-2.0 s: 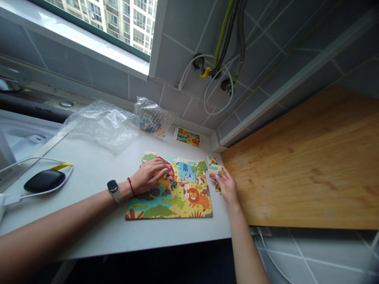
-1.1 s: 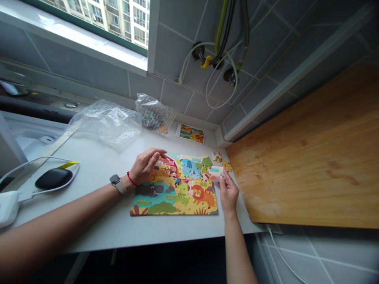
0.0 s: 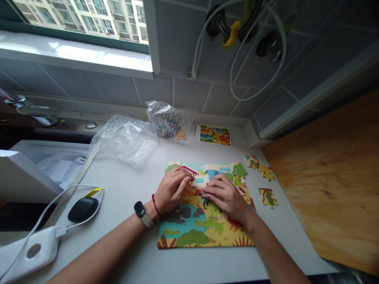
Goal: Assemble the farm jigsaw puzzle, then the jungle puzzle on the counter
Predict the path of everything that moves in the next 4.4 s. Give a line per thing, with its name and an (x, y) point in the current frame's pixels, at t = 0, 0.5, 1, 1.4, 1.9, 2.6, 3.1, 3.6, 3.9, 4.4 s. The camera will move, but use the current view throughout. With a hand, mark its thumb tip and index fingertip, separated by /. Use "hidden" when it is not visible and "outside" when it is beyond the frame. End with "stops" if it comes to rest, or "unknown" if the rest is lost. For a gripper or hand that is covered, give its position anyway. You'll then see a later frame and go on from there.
puzzle piece with blue cloud on cream sky: (201, 181) (229, 173) (231, 172) (212, 184) (207, 187) (204, 185) (202, 185) (199, 175) (198, 172) (198, 169)
left hand: (188, 178)/(195, 183) (191, 182)/(196, 186) (190, 179)/(194, 185) (196, 189)/(202, 183) (197, 193)/(203, 191) (200, 192)/(203, 190) (199, 192)/(198, 190) (194, 179)/(194, 177) (193, 174)/(192, 174) (195, 170)/(192, 170)
right hand: (206, 195)/(199, 189) (238, 178)/(230, 178) (241, 175)/(233, 174) (222, 195)/(214, 187) (212, 197)/(210, 187) (213, 189)/(207, 183) (215, 188)/(209, 183) (216, 190)/(210, 182) (216, 195)/(211, 179) (229, 183)/(221, 176)

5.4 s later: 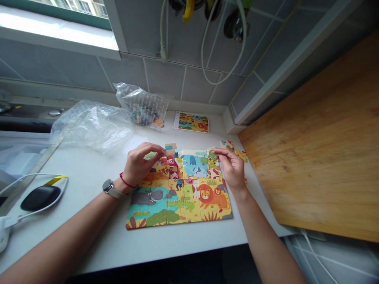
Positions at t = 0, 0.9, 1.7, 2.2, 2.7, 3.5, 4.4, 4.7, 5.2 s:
puzzle piece with blue cloud on cream sky: (171, 150) (164, 147) (166, 150) (163, 147) (164, 152) (169, 160) (170, 157) stops
left hand: (164, 154)/(163, 154) (158, 149)/(158, 150) (160, 149)/(159, 150) (159, 148)/(158, 150) (162, 151)/(162, 154) (167, 158)/(169, 161) (168, 158)/(169, 158) (176, 166)/(176, 163) (174, 164)/(176, 163)
right hand: (220, 154)/(214, 152) (220, 154)/(215, 151) (218, 155)/(213, 152) (217, 155)/(212, 152) (215, 155)/(211, 153) (213, 156)/(208, 154) (209, 158)/(204, 156) stops

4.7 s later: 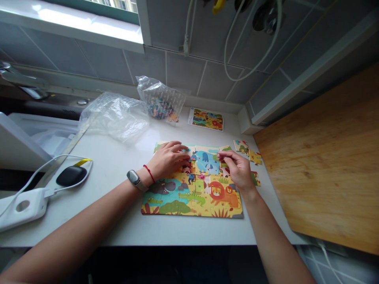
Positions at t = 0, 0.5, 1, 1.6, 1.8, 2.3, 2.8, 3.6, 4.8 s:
puzzle piece with green treetop: (226, 150) (226, 150) (226, 150) (226, 150) (226, 150) (229, 154) (225, 157) (225, 156) (218, 155)
left hand: (189, 161)/(189, 158) (188, 159)/(188, 158) (188, 163)/(191, 160) (169, 137)/(174, 135) (163, 131)/(166, 132) (166, 134)/(169, 135) (168, 137)/(172, 137) (169, 137)/(172, 137) (164, 132)/(168, 135)
right hand: (224, 157)/(218, 155) (224, 157)/(217, 156) (212, 162)/(206, 161) (240, 149)/(237, 147) (242, 149)/(242, 145) (225, 157)/(229, 147) (227, 151)/(229, 149) (226, 149)/(231, 150) (217, 159)/(214, 149)

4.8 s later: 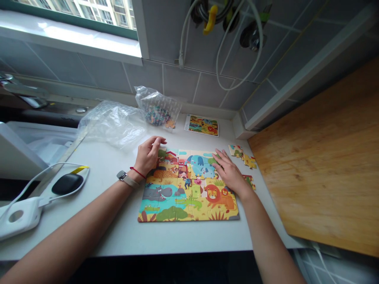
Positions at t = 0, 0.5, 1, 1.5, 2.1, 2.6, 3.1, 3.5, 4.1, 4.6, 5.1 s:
puzzle piece with tree and cloud edge: (236, 151) (236, 151) (236, 151) (236, 152) (205, 161) (171, 152) (168, 154) stops
left hand: (160, 138)/(165, 142) (166, 142)/(173, 145) (168, 144)/(174, 146) (159, 139)/(169, 145) (190, 178)/(199, 171) (169, 147)/(171, 137) (169, 148)/(174, 147) (171, 164)/(175, 145) (171, 162)/(173, 150) (171, 160)/(174, 153) (172, 160)/(173, 156)
right hand: (212, 164)/(210, 154) (213, 162)/(210, 154) (221, 158)/(219, 152) (230, 152)/(237, 147) (199, 172)/(205, 151) (204, 170)/(200, 161) (202, 170)/(198, 166) (201, 171)/(197, 167) stops

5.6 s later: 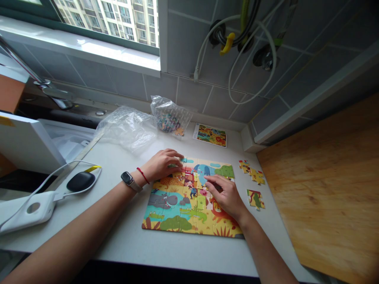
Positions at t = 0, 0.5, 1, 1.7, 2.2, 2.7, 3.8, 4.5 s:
yellow puzzle piece with red and brown pattern: (245, 166) (245, 166) (245, 166) (245, 166) (244, 169) (243, 169) (188, 174) (185, 173)
left hand: (183, 169)/(183, 168) (182, 170)/(184, 169) (183, 170)/(183, 169) (183, 167)/(184, 166) (184, 168)/(184, 166) (182, 162)/(185, 163) (184, 173)/(185, 173) (183, 177)/(183, 179)
right hand: (207, 182)/(203, 179) (208, 182)/(204, 178) (208, 181)/(204, 178) (241, 168)/(246, 162) (241, 169)/(251, 162) (240, 169)/(249, 162) (195, 175)/(195, 171) (197, 176)/(196, 172)

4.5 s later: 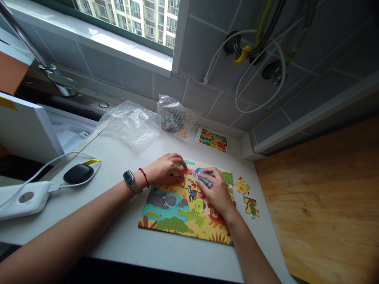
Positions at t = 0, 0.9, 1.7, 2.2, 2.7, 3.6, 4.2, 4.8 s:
mostly yellow puzzle piece: (242, 186) (242, 186) (242, 186) (244, 181) (210, 195) (208, 199) stops
left hand: (183, 178)/(183, 180) (184, 182)/(183, 183) (185, 171)/(184, 173) (187, 176)/(187, 176) (191, 188)/(194, 184) (197, 188)/(197, 190) (196, 195)/(196, 193) (195, 202)/(194, 201)
right hand: (197, 179)/(196, 175) (194, 180)/(193, 173) (236, 186)/(240, 182) (245, 177)/(248, 179) (214, 188)/(213, 183) (208, 199)/(204, 190) (206, 200)/(203, 194) (206, 202)/(201, 188)

